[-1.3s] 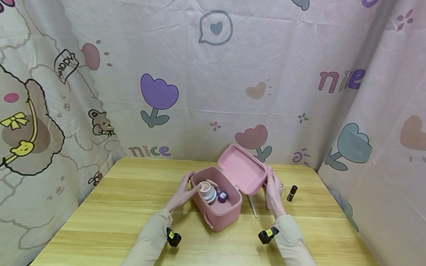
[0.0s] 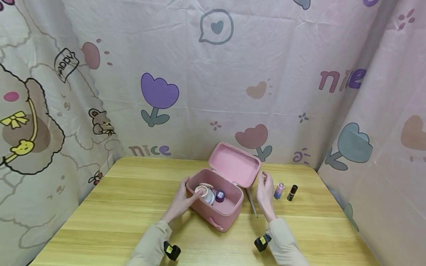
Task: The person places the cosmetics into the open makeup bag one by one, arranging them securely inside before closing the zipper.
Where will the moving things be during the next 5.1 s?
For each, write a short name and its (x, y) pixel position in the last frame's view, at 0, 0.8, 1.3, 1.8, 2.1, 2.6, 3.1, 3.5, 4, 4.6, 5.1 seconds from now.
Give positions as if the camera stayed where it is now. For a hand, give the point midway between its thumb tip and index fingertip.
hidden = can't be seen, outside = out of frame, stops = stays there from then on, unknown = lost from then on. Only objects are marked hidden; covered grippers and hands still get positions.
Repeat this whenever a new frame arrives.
left hand: (190, 187) (192, 190) (193, 190) (189, 191) (188, 189) (190, 191) (190, 192) (191, 195) (187, 194) (178, 179) (177, 160)
right hand: (259, 173) (237, 196) (239, 192) (242, 190) (242, 189) (243, 186) (244, 185) (245, 189) stops

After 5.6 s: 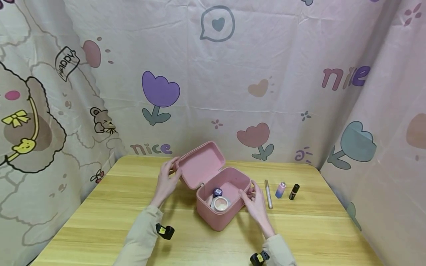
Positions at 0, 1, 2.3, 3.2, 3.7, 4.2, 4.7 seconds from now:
left hand: (175, 165) (174, 177) stops
right hand: (244, 187) (240, 187) (240, 184) (252, 187) (252, 194) (250, 194) (249, 197)

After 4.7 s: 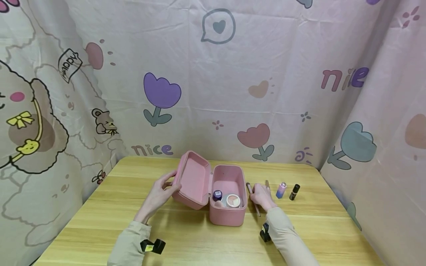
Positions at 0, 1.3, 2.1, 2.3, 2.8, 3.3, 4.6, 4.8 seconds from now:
pale gray makeup pencil: (254, 199) (255, 176) (237, 172) (234, 173) (231, 175) (229, 189) stops
right hand: (250, 197) (248, 172) (229, 168) (226, 169) (224, 172) (227, 170) (255, 182) (260, 186)

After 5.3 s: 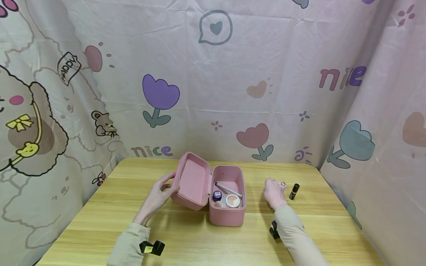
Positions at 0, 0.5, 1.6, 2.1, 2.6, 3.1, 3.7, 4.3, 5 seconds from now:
white makeup pen with rose-gold end: (268, 191) (267, 185) (261, 184) (254, 172) (245, 162) (234, 165) (230, 170) (226, 184) (226, 184)
right hand: (264, 192) (265, 193) (258, 183) (251, 173) (241, 162) (230, 167) (225, 171) (228, 172) (239, 169)

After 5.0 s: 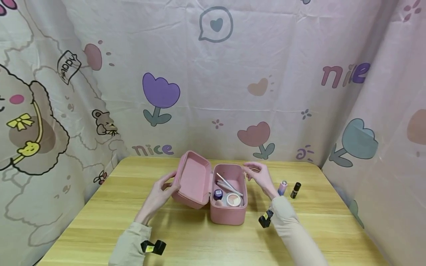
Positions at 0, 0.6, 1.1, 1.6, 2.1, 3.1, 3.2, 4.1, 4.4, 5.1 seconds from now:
pink and blue gradient tube: (282, 188) (282, 188) (282, 188) (282, 188) (283, 187) (259, 170) (257, 169) (236, 169) (233, 174) (231, 179)
right hand: (240, 168) (257, 174) (269, 177) (278, 179) (280, 182) (258, 163) (256, 161) (231, 163) (229, 167) (226, 175)

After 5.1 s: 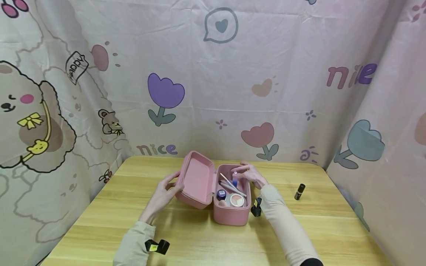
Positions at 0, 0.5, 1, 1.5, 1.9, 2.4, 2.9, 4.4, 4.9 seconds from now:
black lipstick: (300, 192) (300, 192) (300, 192) (300, 192) (300, 192) (300, 192) (300, 192) (295, 188) (284, 181)
right hand: (229, 175) (231, 172) (246, 170) (259, 176) (272, 180) (294, 181) (303, 183) (294, 180) (282, 173)

